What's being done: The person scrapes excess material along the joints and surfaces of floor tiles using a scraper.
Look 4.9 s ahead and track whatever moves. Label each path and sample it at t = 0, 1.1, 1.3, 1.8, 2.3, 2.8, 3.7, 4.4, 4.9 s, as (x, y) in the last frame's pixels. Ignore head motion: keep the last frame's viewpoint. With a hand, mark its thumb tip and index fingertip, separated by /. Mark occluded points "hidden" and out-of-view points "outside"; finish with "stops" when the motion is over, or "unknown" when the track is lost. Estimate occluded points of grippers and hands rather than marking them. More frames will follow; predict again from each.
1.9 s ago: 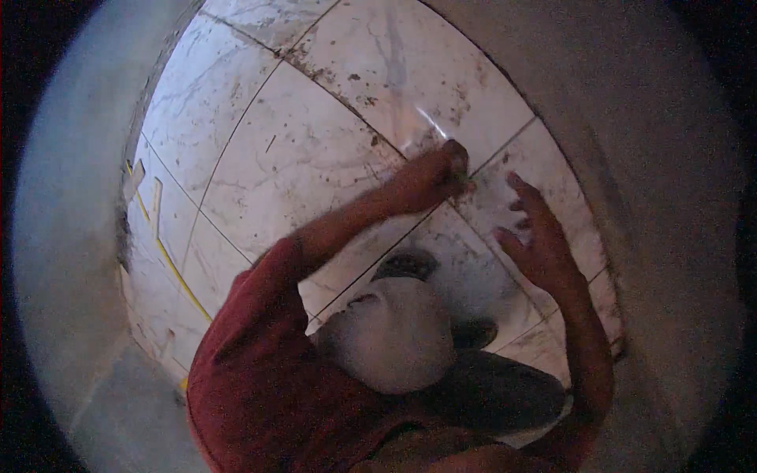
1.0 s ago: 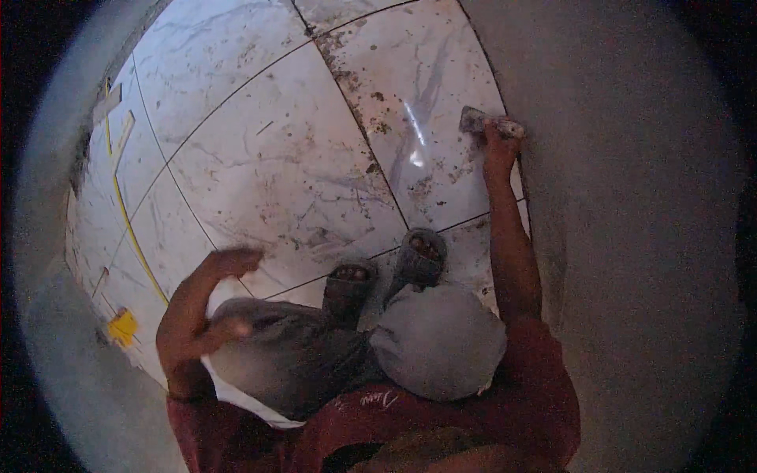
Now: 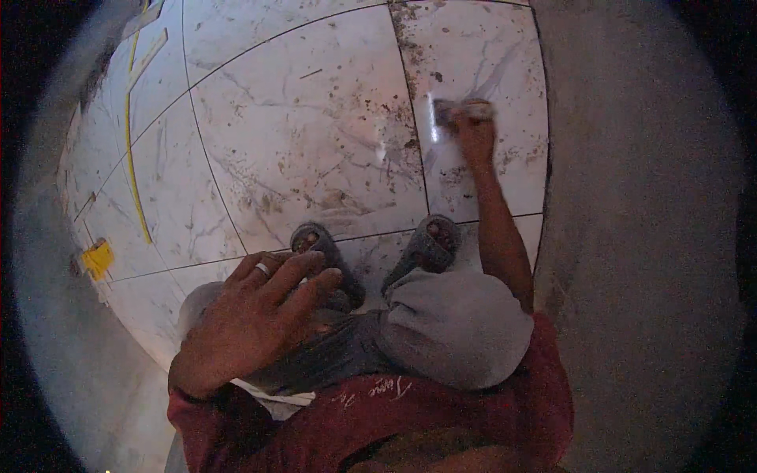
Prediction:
flat metal hand scraper: (462, 111) (445, 126) (442, 86) (452, 190) (465, 65) (480, 76) (465, 76) (452, 57) (424, 47)
left hand: (320, 329)/(332, 274) (289, 335)/(297, 283) (292, 332)/(299, 278) (288, 330)/(295, 278) (291, 323)/(297, 269) (285, 325)/(291, 271) (281, 324)/(288, 272) (281, 306)/(285, 253) (280, 304)/(283, 249)
right hand: (447, 110)/(454, 106) (441, 121)/(449, 115) (434, 86)/(446, 80) (446, 189)/(453, 172) (456, 74)/(464, 64) (456, 74)/(461, 72) (443, 70)/(454, 69) (440, 53)/(454, 52) (429, 39)/(442, 36)

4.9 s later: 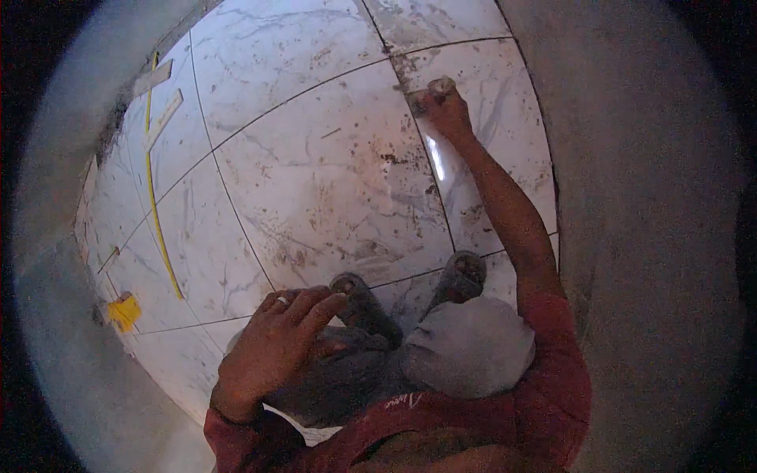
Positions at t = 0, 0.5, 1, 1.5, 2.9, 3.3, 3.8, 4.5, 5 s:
flat metal hand scraper: (432, 95) (431, 85) (432, 87) (471, 51) (422, 57) (450, 49) (421, 57) (416, 54) (434, 65)
right hand: (436, 86)/(446, 81) (431, 77)/(434, 82) (425, 84)/(435, 88) (448, 44)/(461, 38) (444, 44)/(449, 43) (419, 53)/(434, 45) (411, 52)/(426, 39) (407, 48)/(423, 40) (421, 63)/(433, 61)

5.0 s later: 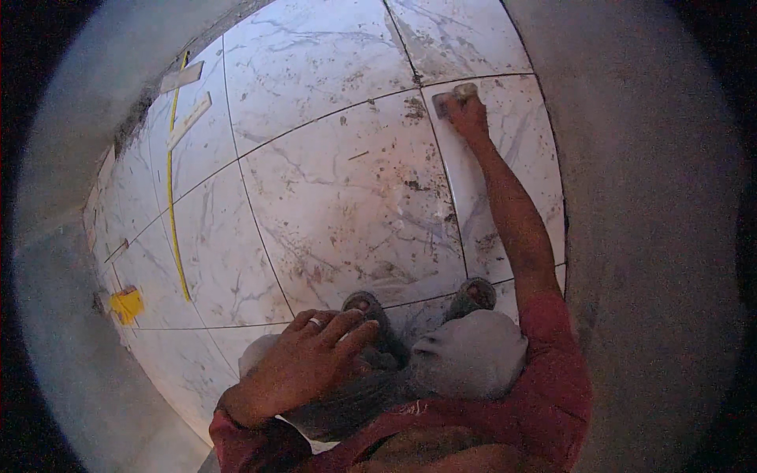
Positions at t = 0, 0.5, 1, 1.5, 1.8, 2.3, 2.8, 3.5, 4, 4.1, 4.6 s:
flat metal hand scraper: (454, 98) (457, 103) (439, 76) (480, 237) (488, 167) (446, 117) (444, 109) (461, 99) (482, 104) (477, 98) (494, 98)
right hand: (442, 95)/(453, 94) (448, 96)/(462, 97) (428, 79)/(438, 63) (474, 235)/(482, 221) (477, 177)/(478, 161) (450, 128)/(435, 108) (452, 111)/(433, 95) (471, 106)/(451, 86) (484, 110)/(471, 90) (482, 105)/(467, 84) (491, 102)/(480, 84)

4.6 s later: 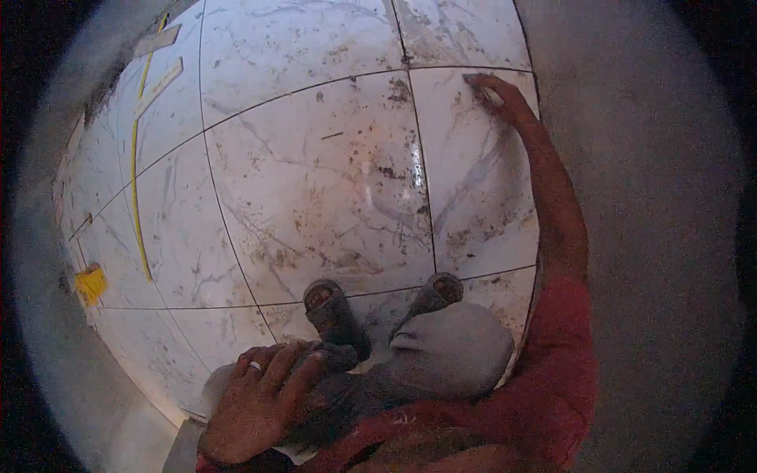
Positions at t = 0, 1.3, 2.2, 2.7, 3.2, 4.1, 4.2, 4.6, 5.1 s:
flat metal hand scraper: (485, 90) (488, 79) (446, 157) (472, 88) (479, 104) (504, 134) (508, 134) (514, 127) (519, 104)
left hand: (319, 403)/(312, 354) (332, 397)/(328, 346) (328, 392)/(321, 344) (329, 395)/(323, 347) (329, 391)/(323, 341) (329, 387)/(324, 340) unknown
right hand: (481, 94)/(473, 74) (489, 91)/(482, 70) (459, 151)/(444, 131) (450, 106)/(451, 88) (491, 98)/(486, 78) (499, 141)/(500, 116) (502, 142)/(508, 116) (515, 143)/(520, 124) (525, 97)/(522, 88)

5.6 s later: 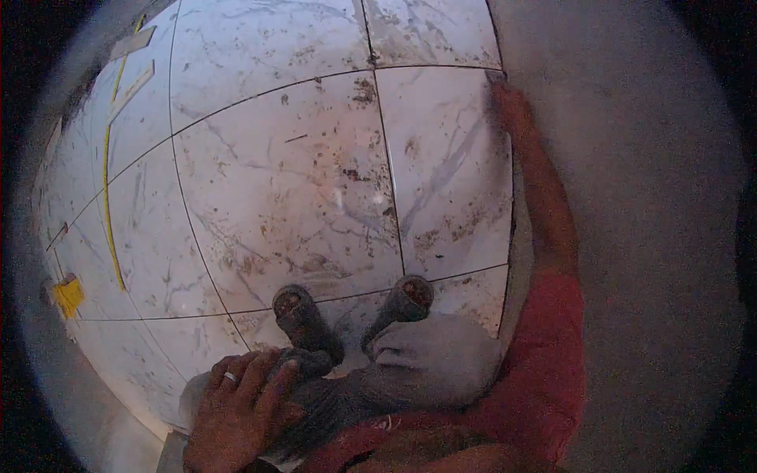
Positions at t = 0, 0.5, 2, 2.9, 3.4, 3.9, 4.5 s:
flat metal hand scraper: (497, 90) (486, 108) (480, 81) (468, 76) (479, 81) (456, 82) (421, 96)
right hand: (508, 106)/(505, 102) (496, 112)/(493, 100) (490, 89)/(488, 83) (476, 83)/(472, 77) (476, 86)/(471, 79) (453, 84)/(445, 74) (424, 106)/(420, 94)

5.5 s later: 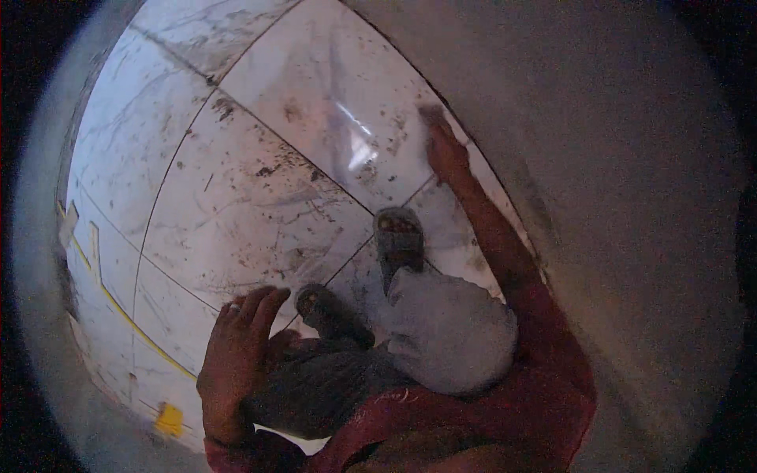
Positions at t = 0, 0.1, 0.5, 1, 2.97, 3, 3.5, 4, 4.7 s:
flat metal hand scraper: (434, 125) (429, 110) (437, 157) (510, 282) (433, 210) (438, 213) (478, 299) (465, 291) (456, 284)
left hand: (287, 332)/(280, 289) (295, 316)/(288, 273) (345, 278)/(353, 241) (405, 288)/(412, 258) (443, 379)/(452, 351) (446, 379)/(457, 351) (468, 287)/(480, 267) (431, 286)/(431, 269) (442, 265)/(439, 254)
right hand: (439, 139)/(435, 116) (418, 128)/(417, 111) (442, 173)/(441, 148) (502, 286)/(510, 267) (427, 225)/(425, 218) (432, 226)/(430, 219) (475, 304)/(482, 294) (462, 292)/(470, 284) (454, 288)/(467, 283)

